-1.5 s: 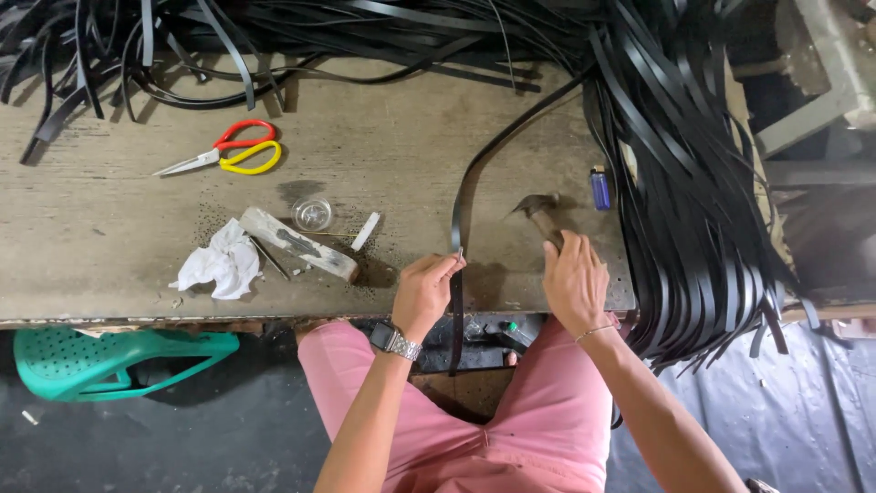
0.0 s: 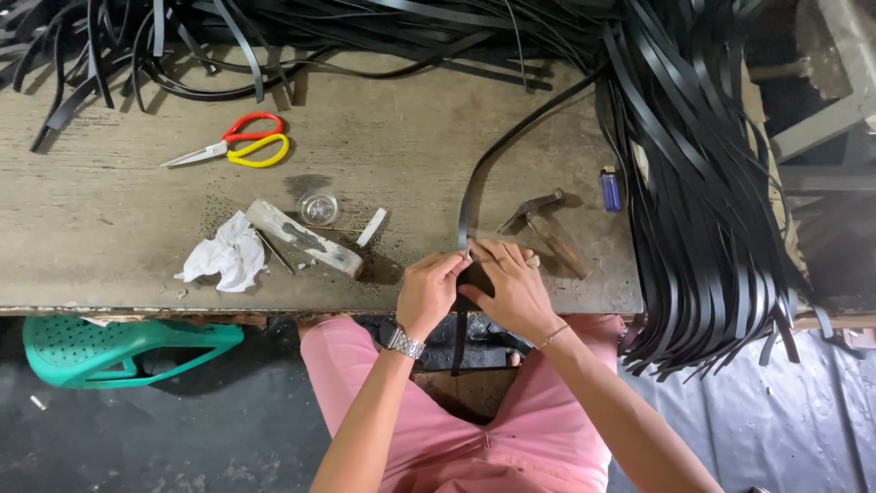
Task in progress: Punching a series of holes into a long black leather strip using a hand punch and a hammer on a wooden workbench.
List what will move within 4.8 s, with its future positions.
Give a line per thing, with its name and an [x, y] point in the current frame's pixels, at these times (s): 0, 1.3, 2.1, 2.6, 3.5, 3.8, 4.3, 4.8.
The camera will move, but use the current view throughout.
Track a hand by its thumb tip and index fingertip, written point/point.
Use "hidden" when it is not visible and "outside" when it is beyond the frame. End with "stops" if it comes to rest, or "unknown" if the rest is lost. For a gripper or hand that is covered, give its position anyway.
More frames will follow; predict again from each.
claw hammer with wooden handle: [549, 233] [549, 233] [505, 244] [517, 236] [562, 229] stops
thin metal hole punch: [468, 252] [454, 239] [463, 248] [463, 246] [452, 265] [452, 325] [407, 317] [426, 321]
long black leather strip: [469, 185] [471, 190] [472, 189] [472, 188] [479, 187] [478, 185] [486, 194] [480, 197]
left hand: [464, 260]/[469, 265] [453, 245]/[461, 253] [453, 252]/[462, 257] [453, 253]/[465, 257] [459, 264]/[469, 273] [459, 335]/[463, 334] [414, 323]/[424, 328] [430, 327]/[446, 333]
right hand: [462, 287]/[471, 247] [460, 296]/[464, 255] [505, 272]/[528, 276] [516, 260]/[537, 266] [454, 291]/[458, 246] [458, 288]/[464, 242] [474, 371]/[450, 355] [477, 308]/[490, 344]

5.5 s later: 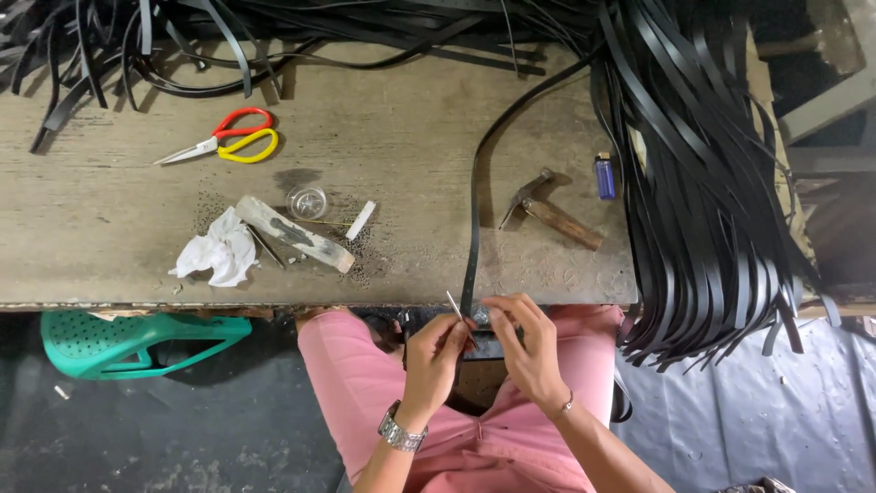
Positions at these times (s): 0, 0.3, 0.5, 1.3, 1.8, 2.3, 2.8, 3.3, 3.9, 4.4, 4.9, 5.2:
thin metal hole punch: [457, 311] [466, 313] [518, 293] [513, 302] [486, 319] [480, 323] [502, 318] [506, 309] [483, 331] [484, 334] stops
long black leather strip: [475, 175] [481, 175] [449, 180] [455, 178] [456, 175] [458, 177] [454, 178] [459, 178] [458, 179] [455, 179] stops
left hand: [465, 325]/[478, 330] [479, 330]/[483, 324] [439, 318]/[449, 305] [452, 318]/[463, 310] [474, 313]/[479, 309] [470, 306]/[480, 311] [461, 311]/[475, 309] [463, 316]/[475, 313] [470, 312]/[480, 306] [470, 314]/[474, 306] [470, 315]/[472, 310] [457, 310]/[464, 307]
right hand: [494, 311]/[480, 304] [470, 305]/[476, 320] [538, 299]/[523, 297] [525, 324]/[510, 345] [495, 344]/[491, 352] [487, 348]/[488, 361] [503, 343]/[507, 344] [510, 337]/[508, 340] [489, 356]/[485, 364] [501, 361]/[495, 354] stops

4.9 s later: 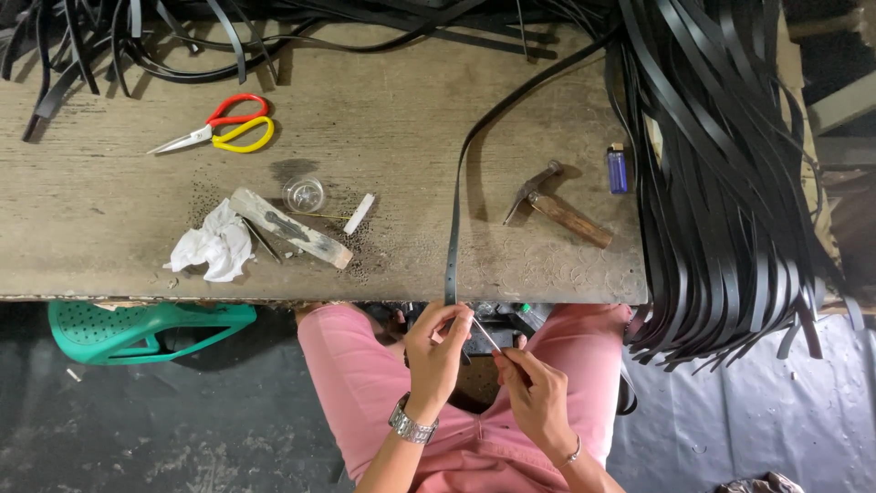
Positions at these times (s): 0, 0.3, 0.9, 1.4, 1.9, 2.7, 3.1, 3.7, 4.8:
thin metal hole punch: [486, 334] [489, 337] [493, 336] [491, 339] [493, 329] [498, 314] [505, 310] [448, 311] [386, 235]
long black leather strip: [457, 174] [450, 175] [469, 177] [470, 177] [483, 177] [457, 181] [454, 179] [470, 171] [446, 150]
left hand: [470, 316]/[473, 310] [457, 310]/[465, 307] [476, 324]/[483, 321] [478, 325]/[482, 317] [495, 339]/[497, 330] [461, 324]/[474, 314] [459, 318]/[474, 313] [463, 318]/[477, 316] [480, 284]/[501, 268]
right hand: [503, 365]/[498, 355] [504, 364]/[500, 356] [507, 361]/[497, 355] [493, 365]/[490, 369] [489, 340]/[481, 330] [490, 334]/[484, 341] [505, 337]/[498, 358] [469, 337]/[465, 344] [497, 283]/[494, 301]

